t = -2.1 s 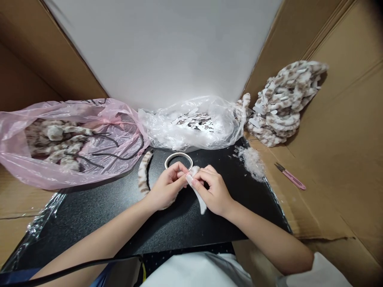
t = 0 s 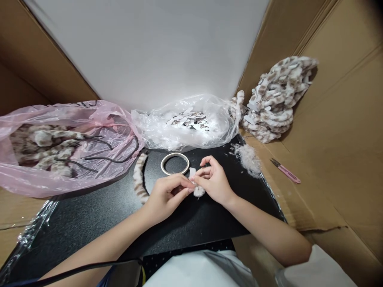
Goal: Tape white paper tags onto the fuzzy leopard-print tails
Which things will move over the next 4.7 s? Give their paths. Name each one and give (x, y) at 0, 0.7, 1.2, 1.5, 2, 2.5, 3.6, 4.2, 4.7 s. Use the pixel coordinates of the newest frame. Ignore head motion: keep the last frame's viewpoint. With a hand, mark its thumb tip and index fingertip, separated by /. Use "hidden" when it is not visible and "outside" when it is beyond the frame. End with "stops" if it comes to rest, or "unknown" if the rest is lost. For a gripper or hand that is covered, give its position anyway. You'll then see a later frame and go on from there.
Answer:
fuzzy leopard-print tail band: (141, 190) (140, 191) (141, 190) (141, 191) (142, 190) (140, 189) (141, 189) (156, 213) (140, 192)
white paper tape strip: (192, 175) (193, 176) (194, 177) (192, 178) (191, 176) (189, 176) (189, 176) (185, 190) (193, 198)
left hand: (192, 189)/(194, 191) (188, 186)/(194, 184) (187, 188)/(195, 187) (188, 188)/(192, 189) (190, 185)/(190, 189) (191, 189)/(189, 193) (191, 185)/(183, 188) (188, 188)/(187, 187) (187, 188)/(188, 187)
right hand: (190, 179)/(203, 167) (191, 177)/(202, 169) (195, 177)/(203, 168) (190, 180)/(201, 168) (189, 181)/(200, 170) (190, 186)/(201, 173) (189, 184)/(202, 175) (192, 190)/(193, 190) (189, 192)/(195, 179)

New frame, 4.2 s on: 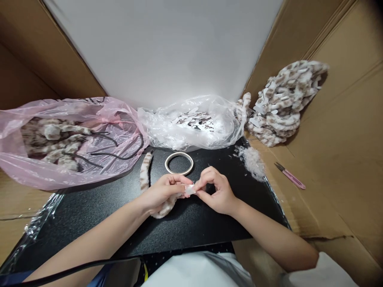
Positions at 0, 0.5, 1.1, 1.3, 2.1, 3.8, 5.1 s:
fuzzy leopard-print tail band: (160, 211) (145, 190) (145, 189) (147, 190) (145, 175) (146, 182) (147, 188)
white paper tape strip: (190, 190) (197, 198) (195, 196) (193, 193) (189, 187) (193, 180) (194, 185)
left hand: (193, 188)/(191, 187) (191, 188)/(192, 187) (186, 186)/(190, 187) (189, 186)/(192, 189) (184, 177)/(181, 179) (190, 183)/(190, 185) (190, 197)/(197, 200)
right hand: (196, 190)/(197, 190) (193, 192)/(200, 180) (191, 204)/(193, 173) (188, 200)/(192, 175) (202, 176)/(201, 178) (193, 189)/(196, 191) (195, 178)/(197, 182)

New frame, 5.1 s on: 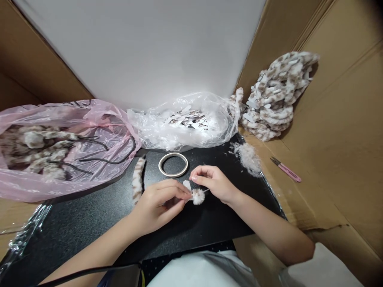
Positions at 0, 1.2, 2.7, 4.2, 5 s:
fuzzy leopard-print tail band: (138, 194) (138, 196) (133, 198) (132, 202) (135, 199)
left hand: (184, 199)/(192, 202) (185, 194)/(190, 198) (179, 187)/(183, 192) (187, 188)/(186, 194) (187, 187)/(188, 186)
right hand: (189, 179)/(192, 183) (188, 181)/(202, 173) (195, 192)/(198, 200) (193, 188)/(199, 190) (192, 189)/(190, 197)

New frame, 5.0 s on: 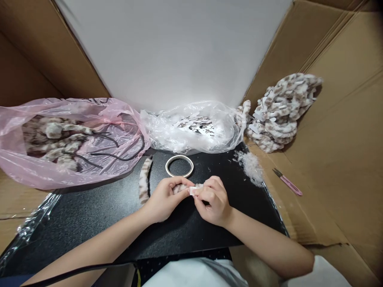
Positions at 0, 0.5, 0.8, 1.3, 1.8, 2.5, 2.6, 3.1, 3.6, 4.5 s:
fuzzy leopard-print tail band: (144, 195) (155, 218) (145, 198) (157, 219) (157, 217) (150, 184) (138, 182) (154, 180) (198, 189) (190, 211)
left hand: (193, 189)/(193, 189) (194, 189)/(193, 190) (194, 191)/(194, 193) (194, 189)/(188, 192) (194, 185)/(189, 188) (156, 147)/(148, 163) (134, 133)/(131, 153) (104, 153)/(123, 163) (176, 169)/(173, 158) (183, 181)/(190, 164)
right hand: (197, 192)/(196, 198) (198, 200)/(194, 205) (196, 192)/(198, 187) (196, 194)/(196, 195) (207, 174)/(201, 173) (193, 181)/(185, 194) (173, 193)/(161, 230) (208, 126)/(202, 122) (229, 141)/(225, 140) (189, 179)/(191, 184)

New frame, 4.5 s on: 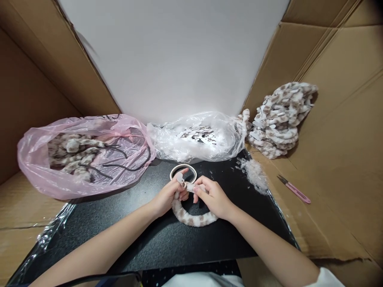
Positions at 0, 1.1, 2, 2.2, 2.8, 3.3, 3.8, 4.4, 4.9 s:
fuzzy leopard-print tail band: (194, 220) (197, 231) (199, 234) (202, 237) (199, 227) (202, 240) (193, 240) (207, 236) (210, 235)
left hand: (186, 189)/(193, 172) (192, 184)/(189, 181) (194, 188)/(194, 179) (195, 194)/(199, 184) (188, 185)/(189, 185) (190, 199)/(184, 198) (188, 199)/(185, 205) (195, 205)/(197, 204) (181, 186)/(184, 180)
right hand: (192, 188)/(194, 193) (193, 185)/(195, 189) (195, 187)/(194, 186) (196, 186)/(201, 183) (193, 193)/(194, 184) (188, 204)/(188, 191) (190, 202)/(194, 194) (196, 187)/(196, 188) (202, 185)/(198, 186)

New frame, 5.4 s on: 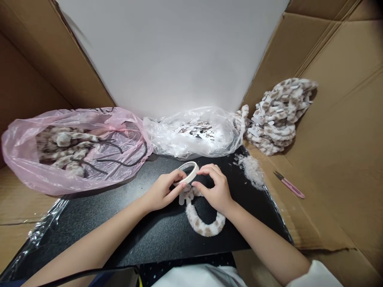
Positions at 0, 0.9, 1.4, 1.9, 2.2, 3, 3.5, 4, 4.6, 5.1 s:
white tape roll: (186, 174) (183, 173) (181, 173) (182, 169) (176, 168) (170, 164) (159, 171) (163, 183) (153, 178) (158, 169)
left hand: (185, 184)/(185, 185) (187, 186)/(187, 187) (186, 184)/(186, 183) (177, 177)/(178, 180) (174, 174)/(170, 178) (169, 170)/(173, 174) (163, 177)/(167, 177) (165, 183)/(159, 197) (162, 185)/(157, 196) (159, 170)/(153, 182)
right hand: (193, 181)/(197, 176) (197, 178)/(201, 175) (196, 182)/(202, 175) (197, 188)/(200, 179) (202, 196)/(200, 183) (173, 177)/(179, 172) (179, 179)/(187, 185) (180, 186)/(192, 194) (163, 187)/(175, 187) (166, 180)/(166, 182)

